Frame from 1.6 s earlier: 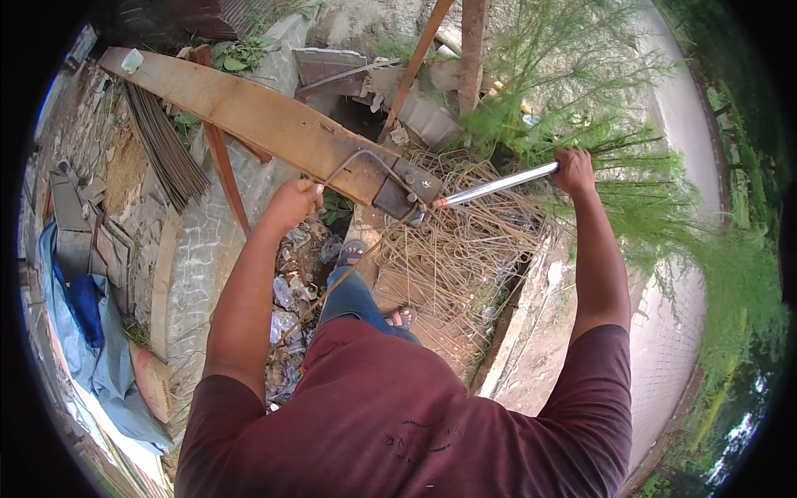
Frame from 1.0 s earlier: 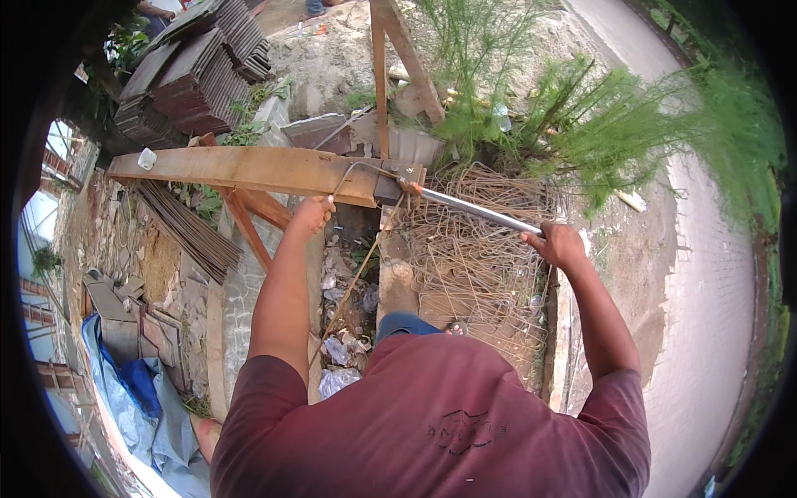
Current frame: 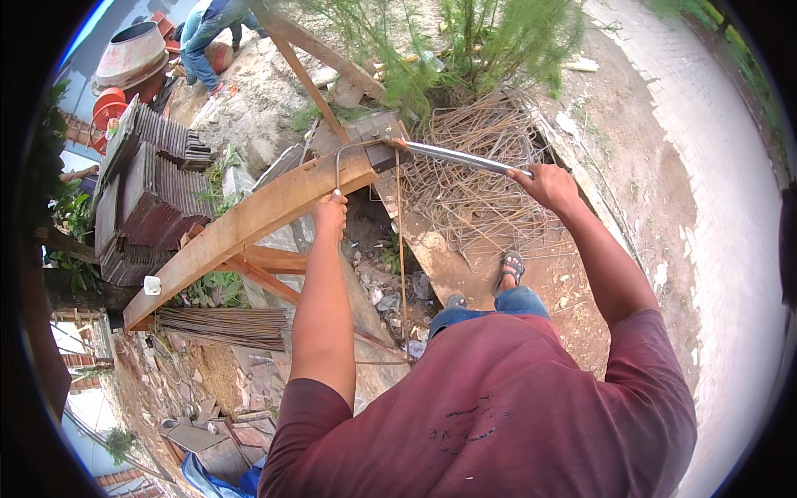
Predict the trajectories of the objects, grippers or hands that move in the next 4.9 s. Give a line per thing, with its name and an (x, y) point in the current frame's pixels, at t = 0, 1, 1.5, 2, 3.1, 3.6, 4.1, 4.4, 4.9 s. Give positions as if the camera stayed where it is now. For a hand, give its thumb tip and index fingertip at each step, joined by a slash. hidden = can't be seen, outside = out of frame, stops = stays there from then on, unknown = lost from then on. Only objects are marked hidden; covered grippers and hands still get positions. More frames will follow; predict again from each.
silver rebar bending wrench: (463, 158) (459, 148) (459, 164) (511, 182) (610, 268) (607, 296) (504, 222) (388, 193) (284, 196)
thin steel rebar rod: (371, 143) (347, 145) (349, 139) (374, 142) hidden hidden hidden hidden hidden
left hand: (338, 191)/(344, 201) (320, 189)/(325, 197) (323, 185)/(328, 192) (343, 193)/(349, 207) (501, 87)/(489, 67) (439, 298)/(428, 291) (458, 322)/(440, 320) (430, 345)/(424, 348) (368, 310)/(365, 315)
right hand: (511, 174)/(536, 186) (495, 158)/(521, 161) (492, 183)/(514, 191) (545, 215)/(556, 223) (620, 298)/(624, 308) (614, 309)/(614, 310) (542, 228)/(550, 223) (453, 207)/(466, 212) (332, 191)/(337, 181)

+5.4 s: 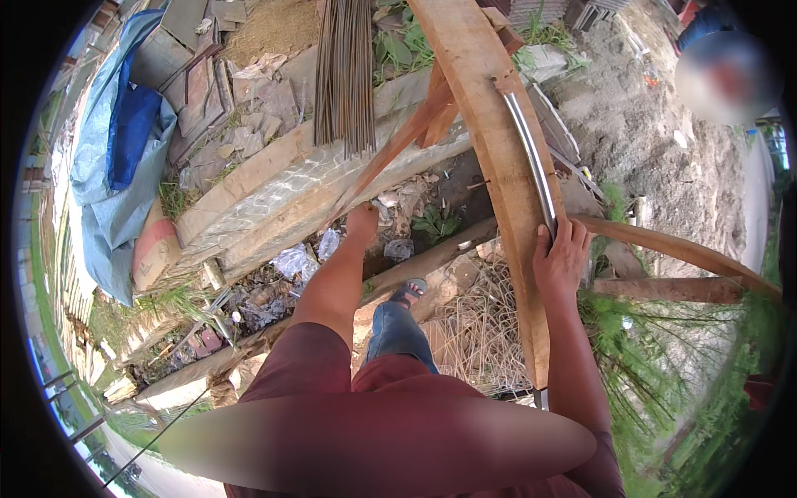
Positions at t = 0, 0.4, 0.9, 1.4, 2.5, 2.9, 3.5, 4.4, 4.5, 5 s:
silver rebar bending wrench: (533, 162) (537, 159) (537, 157) (533, 161) (479, 427) (501, 416) (578, 426) (576, 443) (575, 440) (569, 465)
thin steel rebar rod: hidden hidden (366, 96) (385, 135) (424, 328) (456, 361) (494, 386) (559, 342) (555, 342) (553, 357)
left hand: (378, 209)/(374, 210) (375, 145)/(367, 146) (378, 164)/(373, 165) (405, 244)/(409, 247) (404, 411)/(405, 418) (449, 428)/(448, 432) (441, 433)/(440, 422) (553, 342)/(562, 319) (562, 332)/(573, 306) (565, 314)/(568, 285)
right hand: (545, 228)/(559, 217) (550, 238)/(565, 227) (543, 234)/(559, 223) (544, 228)/(558, 225) (461, 444)/(465, 444) (472, 436)/(477, 435) (537, 444)/(541, 443) (538, 463)/(538, 469) (540, 462)/(540, 468) (538, 476)/(541, 473)

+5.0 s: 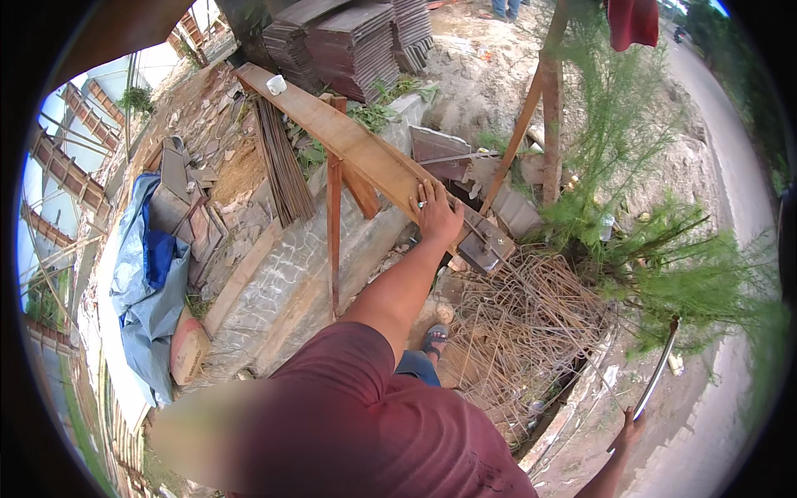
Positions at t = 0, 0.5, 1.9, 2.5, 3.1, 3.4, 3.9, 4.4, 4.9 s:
silver rebar bending wrench: (656, 371) (653, 371) (650, 351) (577, 280) (564, 253) (561, 238) (561, 251) stops
thin steel rebar rod: (491, 247) (492, 262) (497, 260) (497, 260) (499, 263) (499, 262) (501, 269) stops
left hand: (457, 202)/(436, 181) (452, 203)/(433, 181) (448, 201)/(436, 183) (448, 202)/(437, 184) (451, 206)/(441, 194) (447, 204)/(440, 194) (449, 201)/(438, 181) (510, 292)/(513, 296) (534, 292)/(545, 297)
right hand: (629, 408)/(635, 405) (623, 405)/(627, 403) (622, 395)/(625, 403) (605, 295)/(614, 292) (585, 239)/(592, 239) (582, 222)/(582, 219) (585, 240)/(584, 237) stops

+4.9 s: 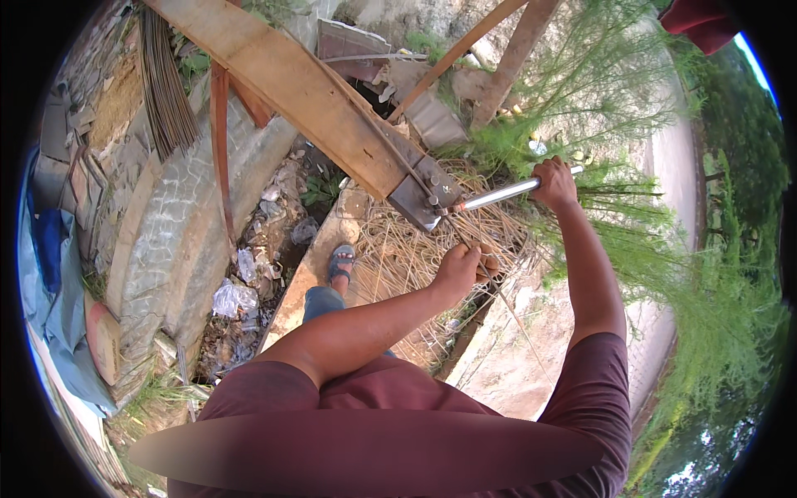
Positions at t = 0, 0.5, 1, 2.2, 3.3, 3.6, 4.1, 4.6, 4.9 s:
silver rebar bending wrench: (504, 193) (490, 190) (500, 199) (474, 262) (442, 264) (445, 268) (573, 282) (560, 181) (537, 188)
thin steel rebar rod: (441, 212) (427, 200) (423, 193) (403, 228) (395, 201) (406, 206) (381, 19) (314, 65) (358, 141)
left hand: (477, 246)/(488, 251) (462, 240)/(472, 247) (449, 285)/(448, 288) (234, 381)/(229, 378) (191, 352)/(191, 354) (248, 316)/(252, 320) (235, 317)/(234, 319) (215, 347)/(224, 353) (230, 332)/(232, 342)
right hand: (537, 184)/(538, 179) (517, 194)/(522, 190) (530, 215)/(530, 212) (476, 286)/(488, 287) (448, 332)/(446, 341) (449, 331)/(452, 339) (517, 335)/(516, 334) (543, 286)/(546, 280) (532, 272)/(540, 270)

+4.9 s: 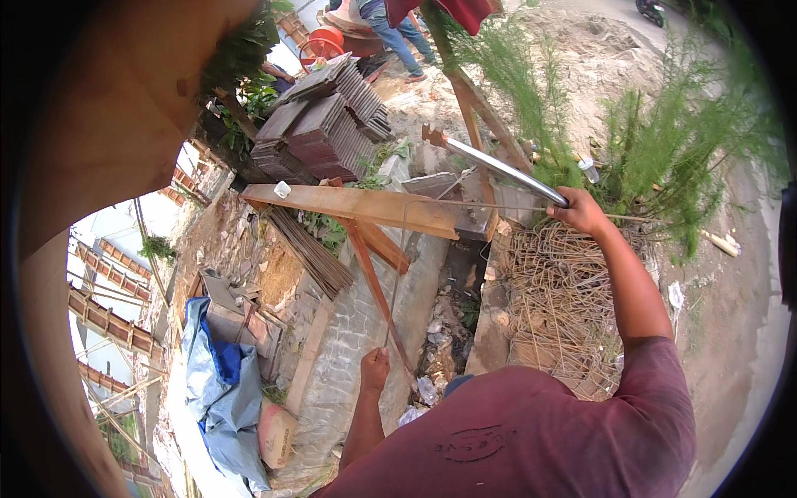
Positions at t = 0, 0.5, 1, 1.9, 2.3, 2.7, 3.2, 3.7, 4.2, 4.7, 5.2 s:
silver rebar bending wrench: (498, 166) (521, 198) (531, 209) (541, 221) (575, 231) (558, 217) (548, 215) (546, 215) (553, 213) (551, 214) (538, 232)
thin steel rebar rod: (412, 202) (452, 211) (464, 223) (476, 225) (479, 224) (477, 225) (480, 238) (476, 230) (476, 224) (468, 212) (469, 205)
left hand: (384, 346)/(386, 360) (412, 334)/(414, 349) (408, 306)/(406, 318) (437, 235)/(435, 248) (436, 234)/(433, 249) (435, 236)/(433, 251) (430, 238)/(426, 252) (431, 234)/(428, 249) (433, 231)/(431, 246) (406, 269)/(398, 254) (378, 291)/(378, 287)
right hand: (550, 211)/(558, 207) (555, 241)/(564, 238) (554, 251)/(565, 251) (572, 243)/(581, 240) (603, 198)/(613, 193) (578, 169)/(576, 168) (579, 188)/(579, 188) (580, 189)/(579, 187) (586, 191)/(585, 188) (591, 211)/(593, 212) (598, 217)/(602, 216)

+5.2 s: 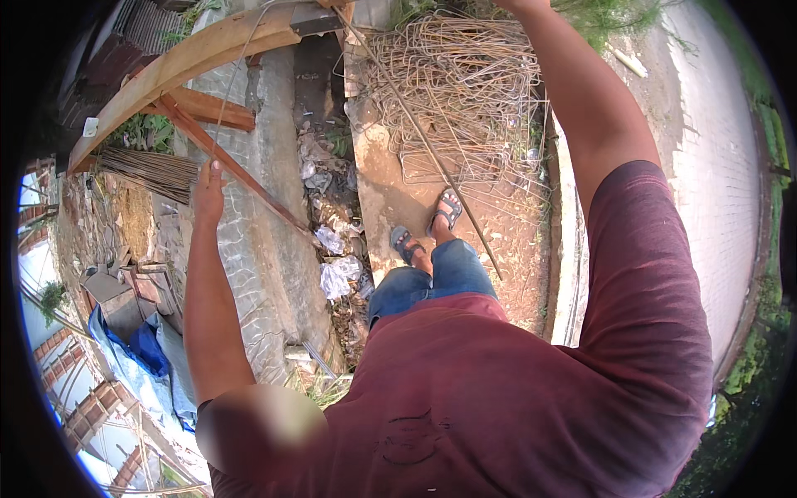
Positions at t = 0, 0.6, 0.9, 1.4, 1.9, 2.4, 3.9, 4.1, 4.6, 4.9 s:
silver rebar bending wrench: (417, 6) (397, 35) (404, 31) (405, 39) (417, 36) (406, 37) (586, 98) (614, 90) outside outside
thin steel rebar rod: (305, 2) (299, 1) (299, 3) (297, 6) (300, 1) (294, 1) hidden hidden hidden (77, 110)
left hand: (214, 163)/(215, 158) (225, 151)/(236, 159) (221, 154)/(230, 165) (222, 161)/(231, 172) (229, 153)/(241, 168) (229, 152)/(242, 163) (239, 13)/outside unknown
right hand: outside (454, 81)/(481, 88) (467, 71)/(492, 78) (473, 73)/(500, 80) (467, 73)/(505, 90) (450, 81)/(487, 101) (466, 134)/(469, 146) (502, 144)/(504, 157) (468, 21)/(478, 21) outside

